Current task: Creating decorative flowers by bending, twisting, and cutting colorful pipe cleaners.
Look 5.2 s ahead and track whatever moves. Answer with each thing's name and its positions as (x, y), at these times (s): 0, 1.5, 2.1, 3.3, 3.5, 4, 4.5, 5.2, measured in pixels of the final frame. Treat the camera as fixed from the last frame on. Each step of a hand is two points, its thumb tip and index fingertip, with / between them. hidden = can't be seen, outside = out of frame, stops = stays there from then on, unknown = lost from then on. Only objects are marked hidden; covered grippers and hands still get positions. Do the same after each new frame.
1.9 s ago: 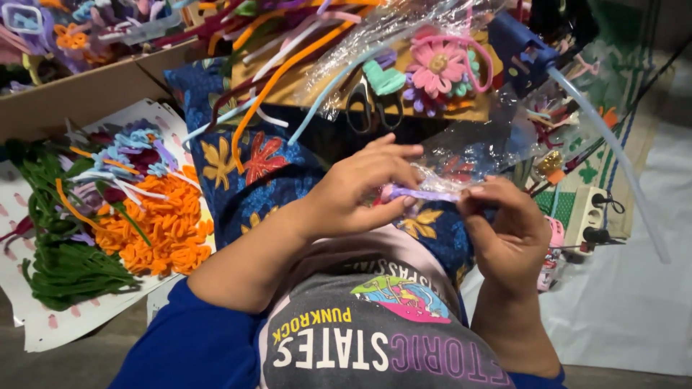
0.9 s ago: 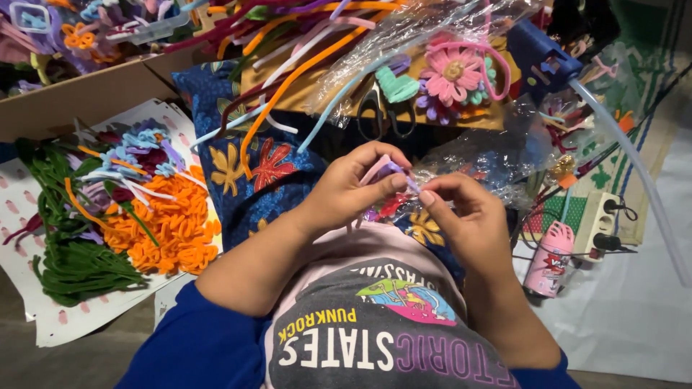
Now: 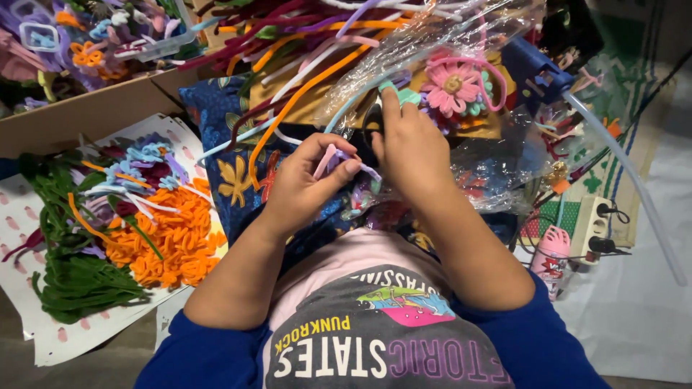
purple and pink pipe cleaner piece: (339, 159) (387, 200) (392, 207) (394, 213) (412, 215) (422, 219) (422, 209) (422, 196)
black-handled scissors: (375, 117) (456, 178) (473, 191) (475, 181) (471, 175) (476, 171) (475, 174) (453, 200)
left hand: (358, 167)/(353, 153) (402, 210)/(404, 190) (405, 223)/(407, 208) (414, 211)/(418, 199) (411, 234)/(416, 210) (417, 213)/(419, 198) (420, 210)/(422, 204) (421, 195)/(427, 190)
right hand: (377, 139)/(390, 91) (412, 228)/(436, 182) (420, 230)/(451, 194) (435, 217)/(455, 184) (433, 204)/(448, 175) (426, 199)/(453, 173) (427, 193)/(453, 169) (417, 216)/(444, 189)

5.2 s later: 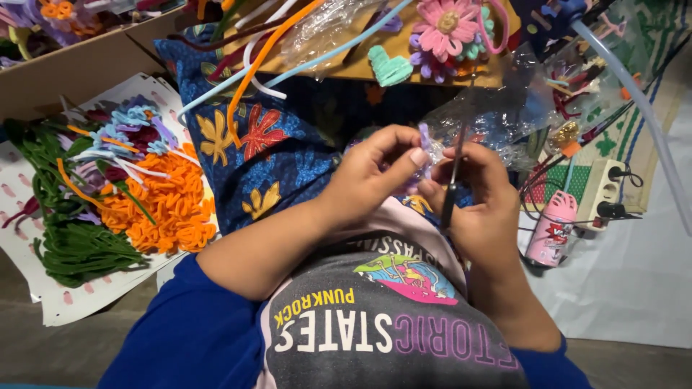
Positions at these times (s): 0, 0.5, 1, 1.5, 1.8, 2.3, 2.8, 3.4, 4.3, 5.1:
purple and pink pipe cleaner piece: (423, 160) (420, 160) (420, 166) (422, 171) (423, 170) (423, 178) (427, 185) (430, 191) stops
black-handled scissors: (457, 160) (438, 175) (437, 174) (439, 174) (440, 176) (440, 180) (438, 182) (436, 181) stops
left hand: (422, 158)/(429, 153) (420, 153)/(423, 146) (418, 154)/(417, 153) (420, 152)/(424, 147) (409, 135)/(416, 125) (414, 143)/(420, 134) (413, 146)/(420, 140) (421, 154)/(427, 149) (420, 151)/(425, 144) (415, 153)/(420, 151)
right hand: (417, 181)/(447, 152) (410, 214)/(440, 178) (410, 216)/(437, 180) (418, 211)/(444, 180) (424, 212)/(449, 182) (411, 217)/(440, 186) (409, 221)/(441, 184) (416, 215)/(437, 178) (409, 215)/(440, 179) (447, 213)/(446, 168)

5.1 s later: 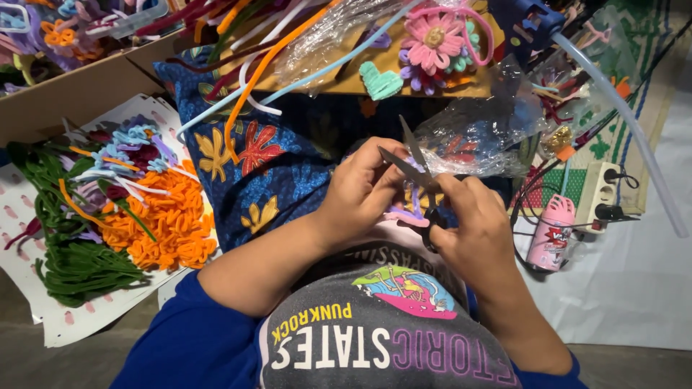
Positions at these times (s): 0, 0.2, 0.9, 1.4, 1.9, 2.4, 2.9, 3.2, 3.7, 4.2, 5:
purple and pink pipe cleaner piece: (414, 199) (412, 200) (410, 203) (406, 203) (405, 203) (404, 189) (415, 177) (413, 177) (412, 167) (412, 170) (414, 173)
black-handled scissors: (427, 184) (425, 181) (425, 182) (423, 183) (425, 183) (473, 170) (477, 164) (474, 164) (471, 164) (476, 170) (499, 161)
left hand: (403, 163)/(407, 160) (399, 162)/(405, 160) (404, 167)/(409, 164) (399, 165)/(404, 170) (400, 167)/(402, 166) (392, 158)/(399, 155) (410, 180)/(405, 151) (414, 189)/(417, 175) (419, 185)/(420, 178) (411, 183)/(411, 177) (412, 184)/(414, 168)
right hand: (439, 219)/(435, 175) (441, 220)/(433, 176) (434, 217)/(432, 176) (426, 215)/(429, 180) (413, 218)/(429, 182) (435, 214)/(444, 183) (426, 193)/(449, 168) (427, 190)/(447, 169) (425, 181)/(448, 167) (424, 190)/(454, 167) (441, 201)/(466, 171)

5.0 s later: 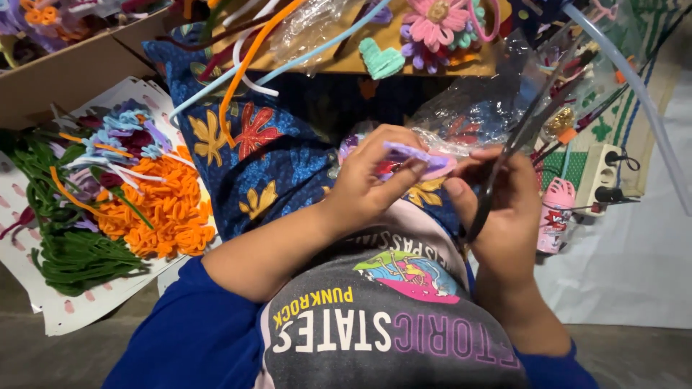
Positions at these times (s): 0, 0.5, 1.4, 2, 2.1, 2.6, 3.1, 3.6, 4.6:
purple and pink pipe cleaner piece: (422, 159) (439, 157) (444, 169) (443, 166) (444, 162) (438, 163) (439, 166) (432, 134) (434, 139)
black-handled scissors: (510, 146) (515, 140) (490, 140) (492, 135) (496, 135) (482, 118) (476, 116) (463, 175) (451, 175)
left hand: (419, 170)/(421, 154) (418, 177)/(420, 178) (436, 192)/(440, 193) (426, 178)/(446, 175) (431, 186)/(445, 180) (433, 185)/(440, 177) (429, 171)/(435, 177) (412, 152)/(420, 144) (416, 167)/(425, 156)
right hand: (449, 188)/(476, 156) (462, 172)/(491, 142) (460, 179)/(474, 145) (460, 173)/(474, 140) (461, 173)/(477, 138) (445, 157)/(452, 123) (440, 159)/(454, 124) (468, 212)/(478, 176) (458, 211)/(459, 172)

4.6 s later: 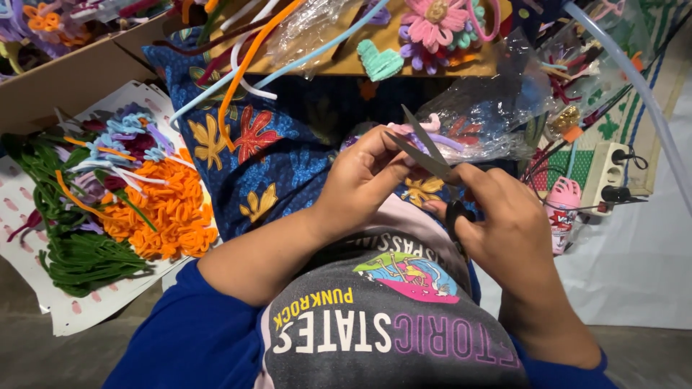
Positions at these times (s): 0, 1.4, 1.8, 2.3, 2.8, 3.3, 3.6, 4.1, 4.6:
purple and pink pipe cleaner piece: (426, 137) (418, 136) (416, 136) (425, 134) (417, 127) (419, 127) (412, 146) (397, 153) (392, 147)
black-handled scissors: (444, 173) (440, 170) (439, 169) (470, 183) (466, 154) (487, 132) (499, 126) (483, 134) (461, 169)
left hand: (408, 167)/(417, 155) (407, 172)/(414, 151) (406, 173)/(414, 152) (402, 155)/(405, 148) (407, 155)/(415, 142) (412, 161)/(422, 147) (411, 156)/(397, 119) (413, 170)/(417, 154) (400, 163)/(402, 148)
right hand: (453, 209)/(453, 170) (422, 210)/(450, 161) (421, 209)/(450, 160) (434, 212)/(456, 178) (430, 170)/(455, 141) (434, 173)/(458, 146) (445, 172)/(466, 146) (436, 175)/(455, 148) (430, 212)/(450, 164)

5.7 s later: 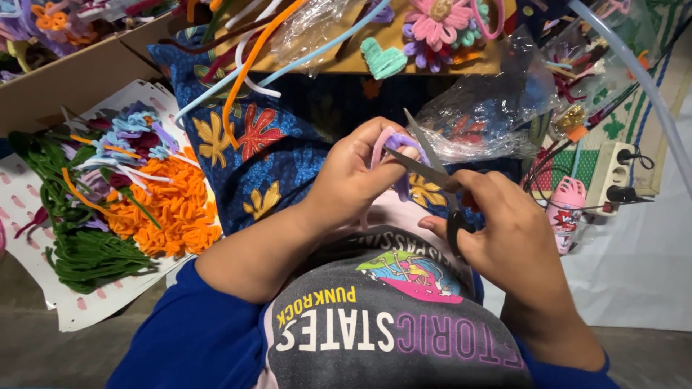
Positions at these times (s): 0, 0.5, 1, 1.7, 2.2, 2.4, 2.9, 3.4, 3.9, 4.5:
purple and pink pipe cleaner piece: (396, 146) (396, 145) (397, 144) (395, 147) (395, 151) (395, 151) (394, 152) (395, 155) (400, 154) (399, 161)
black-handled scissors: (443, 179) (444, 177) (444, 177) (444, 175) (443, 175) (443, 175) (440, 173) (441, 173) (446, 173) (497, 137)
right hand: (426, 226)/(451, 181) (427, 224)/(455, 177) (423, 224)/(453, 177) (422, 220)/(453, 175) (420, 219)/(452, 174) (417, 217)/(453, 171) (418, 215)/(452, 168) (419, 217)/(450, 173) (423, 217)/(450, 172) (446, 188)/(466, 153)

